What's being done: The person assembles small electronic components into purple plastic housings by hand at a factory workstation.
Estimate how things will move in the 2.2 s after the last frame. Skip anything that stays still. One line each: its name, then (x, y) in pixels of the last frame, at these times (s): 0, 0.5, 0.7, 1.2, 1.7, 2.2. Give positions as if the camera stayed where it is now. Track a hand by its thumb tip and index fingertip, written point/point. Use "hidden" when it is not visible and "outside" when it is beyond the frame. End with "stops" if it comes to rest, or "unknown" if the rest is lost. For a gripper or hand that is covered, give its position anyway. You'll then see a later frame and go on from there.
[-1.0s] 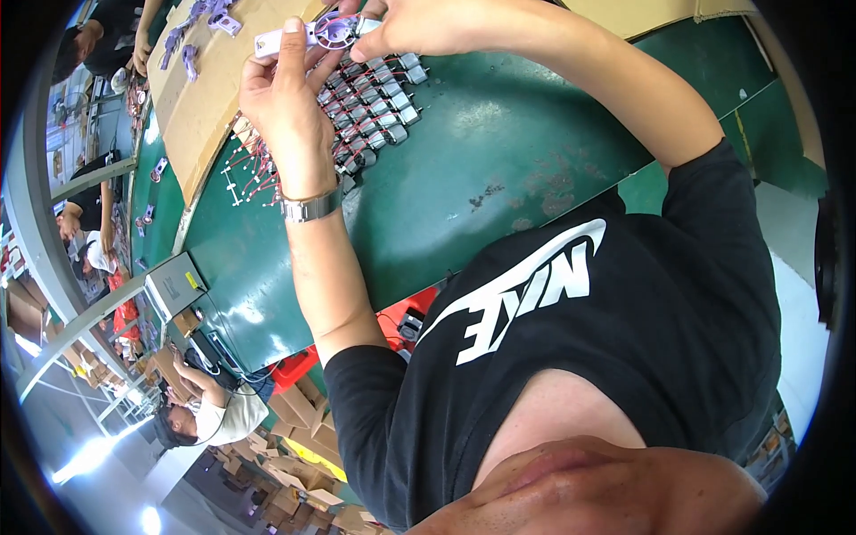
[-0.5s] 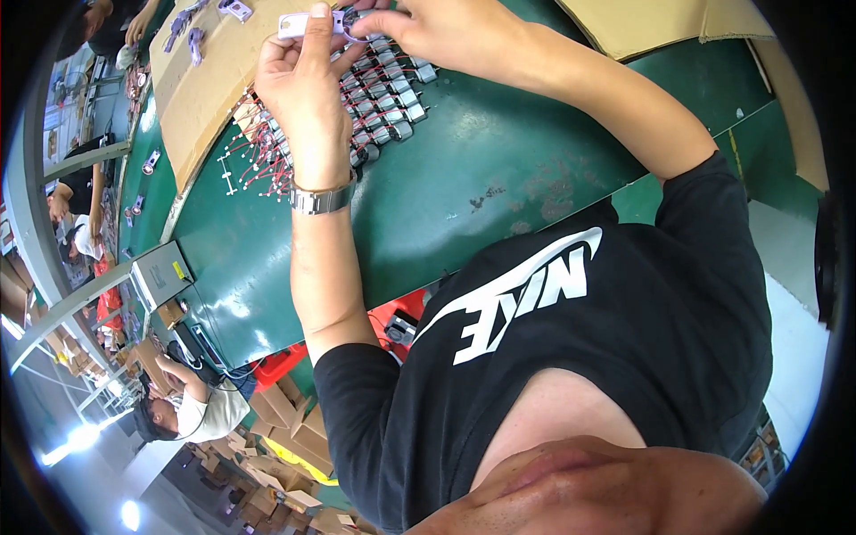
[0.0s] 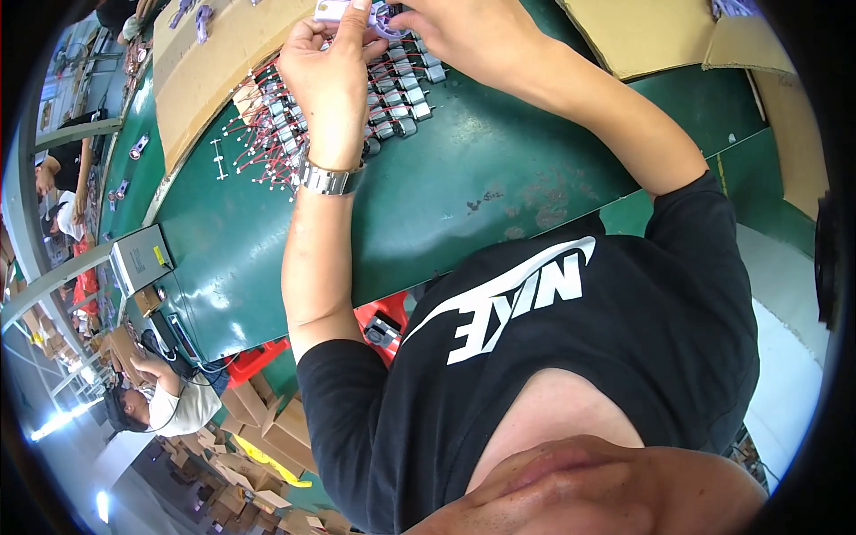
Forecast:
left hand: (357, 2)/(351, 16) (349, 1)/(345, 12) outside/(344, 8) outside/(356, 1) outside outside
right hand: (411, 13)/(404, 6) (398, 13)/(393, 1) (390, 16)/(392, 5) (389, 18)/(363, 12) (381, 6)/(358, 9) outside/(359, 6)

